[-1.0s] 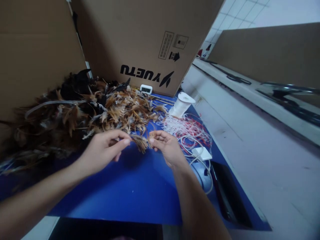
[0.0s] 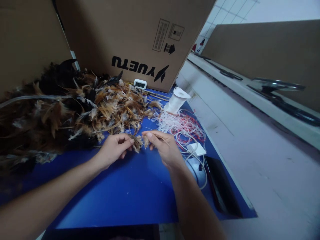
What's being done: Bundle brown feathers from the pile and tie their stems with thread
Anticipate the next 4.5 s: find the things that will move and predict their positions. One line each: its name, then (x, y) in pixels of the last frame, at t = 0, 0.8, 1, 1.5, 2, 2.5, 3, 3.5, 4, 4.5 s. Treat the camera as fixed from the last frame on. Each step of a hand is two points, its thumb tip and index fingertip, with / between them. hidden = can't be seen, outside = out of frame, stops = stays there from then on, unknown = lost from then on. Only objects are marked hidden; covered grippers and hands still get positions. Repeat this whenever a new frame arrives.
small bunch of brown feathers: (137, 143) (134, 142) (137, 142) (138, 141) (137, 139) (120, 126) (120, 125) (122, 126) (126, 130) (131, 137)
left hand: (135, 140)/(131, 148) (143, 149)/(140, 157) (141, 149)/(137, 159) (142, 148)/(139, 157) (136, 141)/(133, 150) (126, 130)/(125, 137) (127, 130)/(125, 137) (129, 132)/(126, 138) (130, 135)/(129, 141) (133, 139)/(131, 144)
right hand: (147, 133)/(142, 134) (140, 137)/(133, 138) (143, 135)/(138, 135) (145, 134)/(142, 133) (157, 128)/(155, 126) (143, 145)/(142, 145) (144, 139)/(145, 141) (143, 137)/(145, 137) (141, 138)/(141, 139) (134, 146)/(139, 142)

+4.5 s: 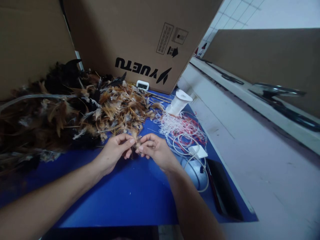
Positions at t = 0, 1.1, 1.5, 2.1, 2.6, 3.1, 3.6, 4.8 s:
small bunch of brown feathers: (135, 138) (137, 137) (135, 134) (139, 139) (139, 140) (139, 140) (140, 141) (139, 145)
left hand: (137, 139)/(135, 144) (136, 140)/(134, 144) (135, 137)/(135, 140) (139, 142)/(138, 147) (141, 146)/(139, 151) (139, 146)/(138, 150) (143, 149)/(140, 152) (143, 152)/(140, 154)
right hand: (138, 147)/(142, 143) (152, 135)/(155, 137) (154, 135)/(158, 135) (144, 143)/(148, 137) (142, 145)/(144, 139) (145, 141)/(149, 142) (144, 143)/(149, 142) (143, 145)/(143, 144)

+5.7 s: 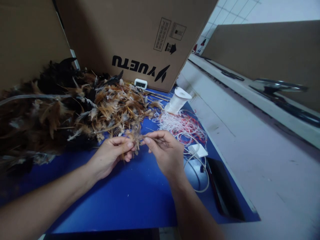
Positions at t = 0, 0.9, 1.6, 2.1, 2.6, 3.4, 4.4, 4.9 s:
small bunch of brown feathers: (134, 140) (135, 140) (136, 137) (130, 133) (137, 143) (120, 126) (121, 124) (129, 131)
left hand: (136, 144)/(134, 148) (137, 148)/(135, 151) (135, 145)/(133, 149) (130, 140)/(129, 144) (137, 154)/(135, 158) (125, 138)/(121, 142) (125, 136)/(123, 139) (130, 140)/(129, 144)
right hand: (146, 139)/(147, 137) (147, 142)/(146, 145) (150, 136)/(148, 136) (136, 144)/(138, 129) unknown

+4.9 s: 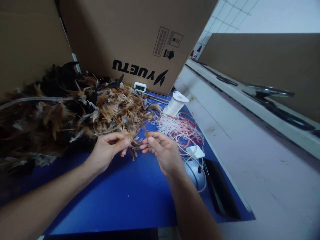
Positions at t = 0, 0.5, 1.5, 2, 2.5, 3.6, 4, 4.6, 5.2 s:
small bunch of brown feathers: (130, 133) (136, 138) (141, 141) (137, 138) (127, 128) (122, 126) (124, 126) (131, 136) (133, 135)
left hand: (132, 142)/(130, 145) (130, 141)/(131, 140) (129, 147)/(135, 144) (131, 140)/(132, 143) (129, 137)/(128, 142) (127, 134)/(126, 138) (127, 136)/(126, 142) (133, 143)/(132, 148) (134, 142)/(133, 145)
right hand: (148, 137)/(148, 134) (147, 137)/(149, 137) (140, 147)/(141, 146) (145, 143)/(146, 140) (146, 146)/(143, 145) (139, 157)/(137, 160) (144, 144)/(142, 140) (147, 141)/(146, 143) (145, 142)/(144, 143)

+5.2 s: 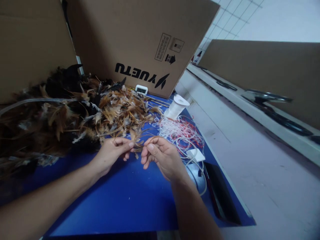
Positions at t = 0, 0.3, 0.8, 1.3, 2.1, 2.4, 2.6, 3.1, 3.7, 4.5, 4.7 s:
small bunch of brown feathers: (134, 137) (137, 140) (138, 142) (138, 142) (138, 142) (137, 140) (141, 142) (146, 142) (145, 144) (131, 131) (130, 132)
left hand: (136, 144)/(135, 147) (138, 146)/(136, 151) (139, 148)/(137, 154) (140, 149)/(137, 155) (139, 149)/(137, 154) (135, 145)/(134, 146) (136, 149)/(136, 148) (139, 154)/(139, 156) (140, 157)/(138, 161) (128, 140)/(129, 139) (128, 139)/(128, 138)
right hand: (147, 145)/(146, 146) (147, 142)/(147, 142) (143, 146)/(142, 144) (142, 146)/(140, 145) (140, 148)/(142, 144) (136, 149)/(138, 145) (134, 150)/(138, 151) (138, 150)/(140, 155) (138, 155)/(138, 158) (140, 154)/(139, 154) (138, 158)/(137, 159)

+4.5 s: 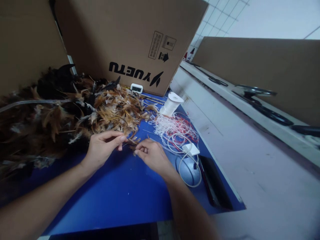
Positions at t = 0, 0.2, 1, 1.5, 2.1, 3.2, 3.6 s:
small bunch of brown feathers: (127, 129) (126, 130) (125, 128) (131, 132) (132, 136) (135, 138) (136, 139)
left hand: (125, 138)/(125, 137) (125, 137)/(125, 136) (125, 136)/(125, 137) (130, 141)/(129, 144) (131, 144)/(129, 147) (132, 145)/(133, 149) (132, 145)/(134, 147)
right hand: (137, 151)/(136, 151) (135, 155)/(135, 156) (139, 153)/(136, 149) (145, 148)/(146, 147) (137, 153)/(139, 155) (140, 142)/(144, 145) (138, 142)/(144, 145)

